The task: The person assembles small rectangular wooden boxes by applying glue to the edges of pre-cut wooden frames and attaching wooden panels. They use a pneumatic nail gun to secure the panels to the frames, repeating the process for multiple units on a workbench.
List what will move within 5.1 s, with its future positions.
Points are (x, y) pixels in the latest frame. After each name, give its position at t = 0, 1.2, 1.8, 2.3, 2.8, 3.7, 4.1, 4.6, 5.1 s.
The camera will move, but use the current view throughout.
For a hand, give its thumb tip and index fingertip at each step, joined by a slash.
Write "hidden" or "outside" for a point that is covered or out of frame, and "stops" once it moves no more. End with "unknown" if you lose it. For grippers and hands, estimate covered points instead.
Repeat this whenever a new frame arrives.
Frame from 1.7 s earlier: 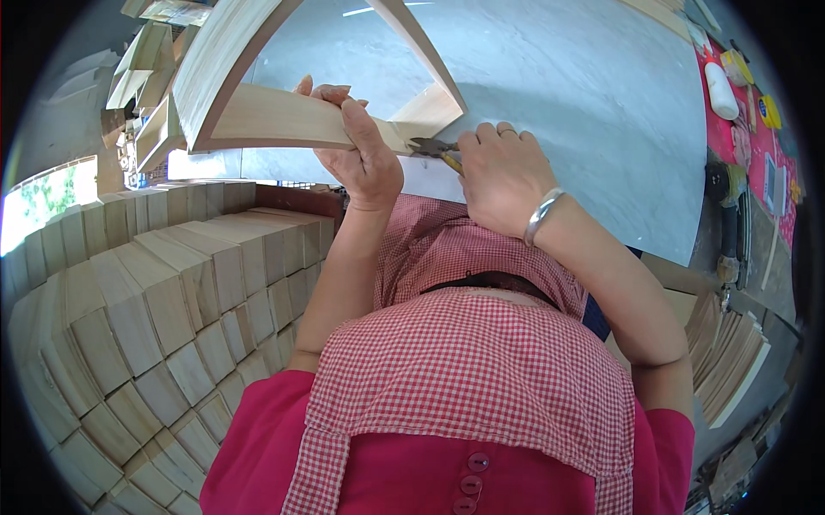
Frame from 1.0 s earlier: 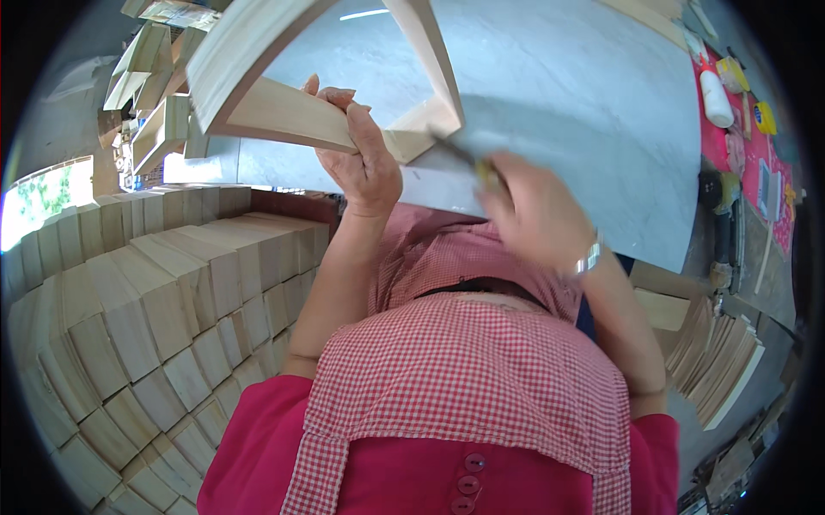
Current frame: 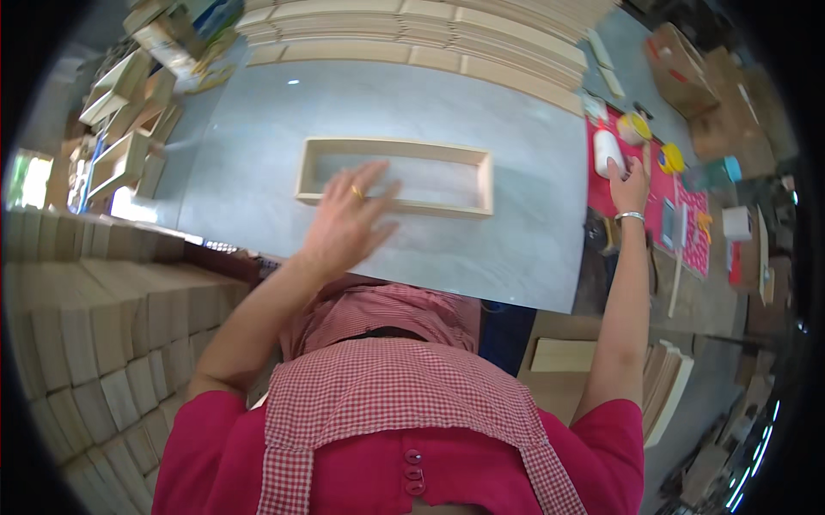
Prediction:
white glue bottle with red nozzle: (607, 151) (391, 178) (381, 152) (393, 133) (480, 151) (561, 195) (550, 231) (368, 195) (450, 213)
left hand: (392, 225)/(398, 189) (420, 258)/(413, 220) (420, 257)/(416, 220) (416, 256)/(411, 220) (410, 257)/(406, 223) (405, 254)/(402, 222) (403, 253)/(402, 223) (412, 258)/(408, 235) (410, 258)/(407, 229)
right hand: (615, 163)/(636, 163) (371, 192)/(398, 146) (361, 165)/(387, 121) (373, 142)/(405, 103) (470, 154)/(505, 127) (557, 198)/(590, 179) (547, 236)/(581, 213) (360, 204)/(394, 164) (448, 217)/(484, 184)

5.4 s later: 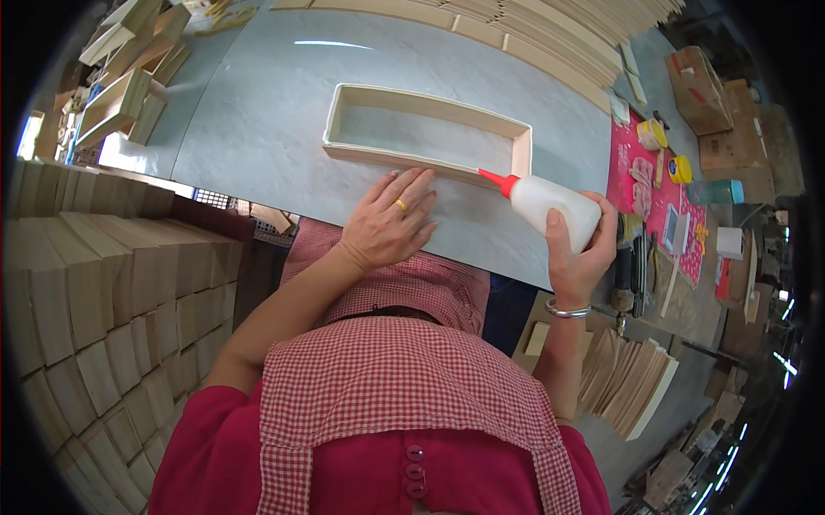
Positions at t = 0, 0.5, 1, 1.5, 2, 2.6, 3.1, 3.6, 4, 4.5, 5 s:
white glue bottle with red nozzle: (552, 209) (592, 230) (640, 138) (626, 156) stops
thin wooden panel: (539, 339) (539, 339) (539, 339) (539, 339) (539, 339) (579, 363) (680, 377) (397, 127) (415, 127) (421, 129) (439, 131)
left hand: (428, 225)/(431, 195) (424, 224)/(426, 195) (413, 219)/(420, 193) (404, 213)/(410, 186) (408, 208)/(416, 183) (409, 215)/(419, 188) (384, 208)/(385, 194) (324, 160)/(310, 140) (334, 151)/(325, 137) (326, 147)/(321, 140) (324, 150)/(319, 145)
right hand: (550, 211)/(583, 193) (593, 231)/(620, 220) (624, 144)/(646, 151) (633, 172)/(636, 175) (566, 358)/(563, 369) (527, 342)/(537, 366) (617, 365)/(644, 372) (522, 180)/(509, 88) (527, 172)/(510, 91) (508, 173)/(493, 105) (520, 176)/(526, 128)

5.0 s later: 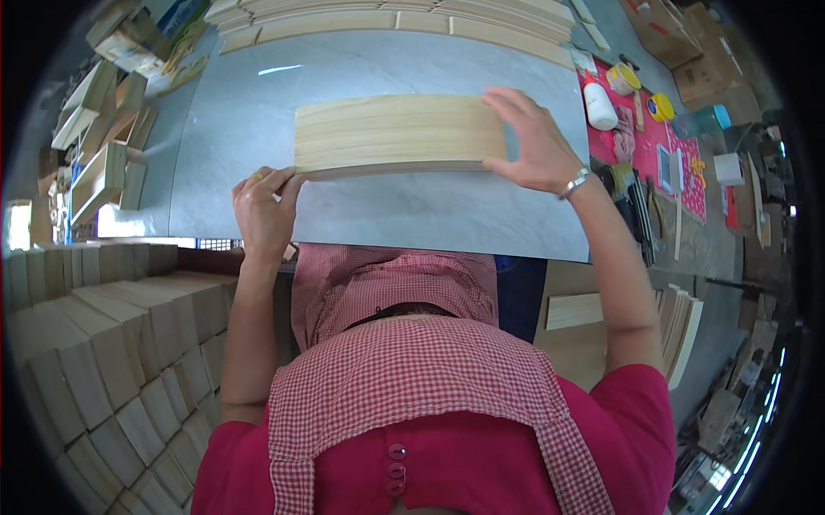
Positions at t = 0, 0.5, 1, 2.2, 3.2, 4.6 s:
thin wooden panel: (398, 133) (424, 134) (493, 152) (438, 142) (426, 154) (389, 168)
yellow pneumatic nail gun: (627, 202) (627, 202) (627, 202) (627, 202) (627, 202) (635, 181)
left hand: (301, 175)/(297, 171) (297, 175)/(292, 174) (290, 224)/(277, 221) (458, 190)/(454, 158) (467, 188)/(454, 158) (485, 183)/(464, 155)
right hand: (496, 155)/(489, 106) (503, 166)/(507, 170) (502, 189)/(506, 189) (479, 138)/(486, 132) (499, 197)/(505, 200) (625, 210)/(636, 204)

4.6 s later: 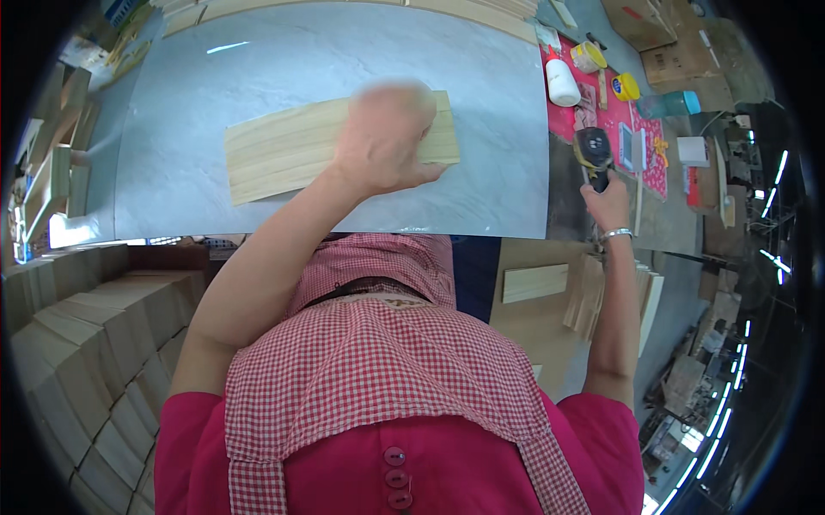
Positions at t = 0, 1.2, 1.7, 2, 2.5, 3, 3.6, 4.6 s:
thin wooden panel: (333, 147) (333, 147) (333, 147) (333, 147) (333, 147) (333, 147) (374, 125) (365, 128)
yellow pneumatic nail gun: (594, 157) (524, 149) (523, 147) (521, 136) (506, 87) (511, 81) (509, 144) (498, 155)
left hand: (436, 161)/(413, 132) (434, 161)/(428, 119) (434, 162)/(429, 120) (435, 163)/(429, 119) (434, 166)/(426, 117) (406, 174)/(401, 114) (329, 175)/(319, 105) (331, 173)/(320, 105)
right hand: (583, 185)/(594, 180) (511, 173)/(528, 172) (511, 175)/(524, 170) (511, 160)/(530, 173) (498, 117)/(517, 123) (506, 117)/(523, 114) (506, 174)/(521, 149) (493, 186)/(509, 183)

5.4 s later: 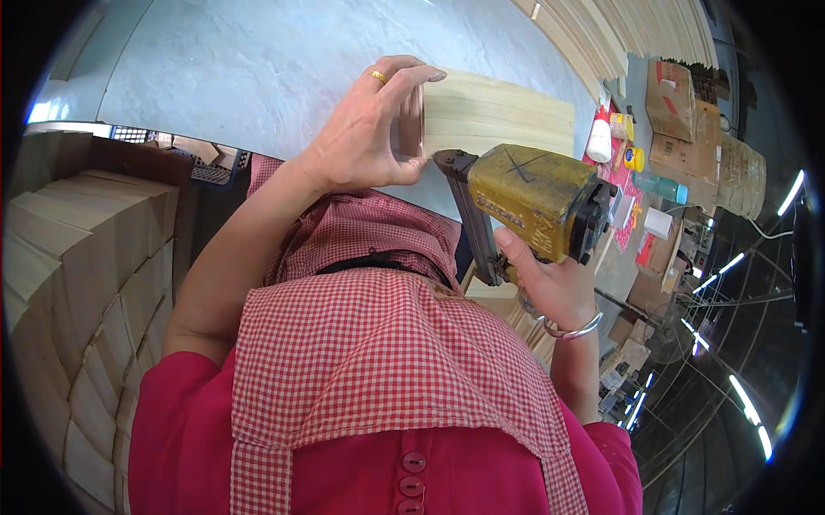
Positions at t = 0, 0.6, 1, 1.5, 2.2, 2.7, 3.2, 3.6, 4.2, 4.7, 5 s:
rectangular wooden box frame: (412, 126) (412, 119) (412, 118) (405, 98) (405, 98) (405, 98) (409, 114) (453, 131) (489, 148) stops
thin wooden panel: (496, 118) (483, 100) (476, 91) (462, 111) (462, 111) (462, 111) (488, 120) (493, 114) stops
yellow pneumatic nail gun: (528, 206) (537, 167) (527, 148) (544, 99) (541, 99) (607, 125) (620, 160) (617, 248) (605, 256) (580, 230) (580, 230)
left hand: (412, 151)/(442, 74) (414, 154)/(432, 53) (415, 154)/(421, 46) (426, 137)/(368, 47) (421, 138)/(372, 49) (480, 150)/(484, 103) (516, 164)/(531, 140) (557, 288)/(578, 265) (498, 280)/(488, 257) (531, 273)/(501, 265) (534, 276)/(506, 272)
right hand: (497, 239)/(508, 213) (506, 206)/(521, 178) (502, 187)/(519, 151) (524, 133)/(535, 107) (519, 127)/(529, 109) (594, 139)/(602, 131) (604, 168)/(606, 180) (602, 251)/(589, 257) (620, 262)/(603, 259) (604, 228)/(590, 238) (605, 208)/(604, 209)

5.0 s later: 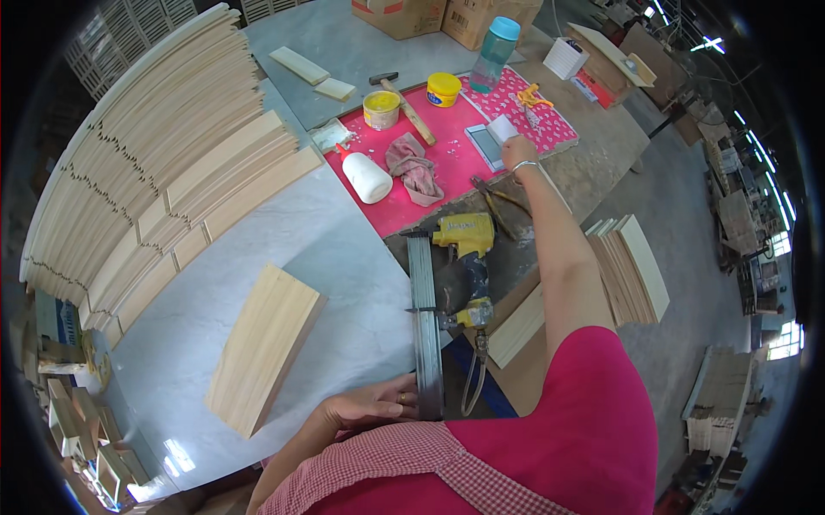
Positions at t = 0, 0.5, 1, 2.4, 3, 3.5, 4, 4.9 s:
rectangular wooden box frame: (291, 360) (291, 360) (291, 360) (291, 360) (291, 360) (291, 360) (291, 360) (260, 375)
yellow pneumatic nail gun: (458, 264) (458, 264) (458, 264) (458, 264) (458, 264) (458, 264) (448, 266) (287, 346)
silver strip of nails: hidden hidden (492, 133) (424, 256) (421, 260) hidden hidden hidden
left hand: (402, 410)/(432, 386) (404, 412)/(427, 383) (403, 411)/(430, 388) (425, 422)/(433, 374) (428, 421)/(433, 371) (438, 434)/(420, 368) (413, 409)/(399, 393) (254, 415)/(216, 397)
right hand: (501, 146)/(503, 146) (504, 150)/(507, 149) (502, 144)/(508, 140) (434, 278)/(432, 264) (428, 282)/(428, 269) (436, 270)/(440, 250) (463, 265)/(467, 265) (285, 416)/(264, 381)

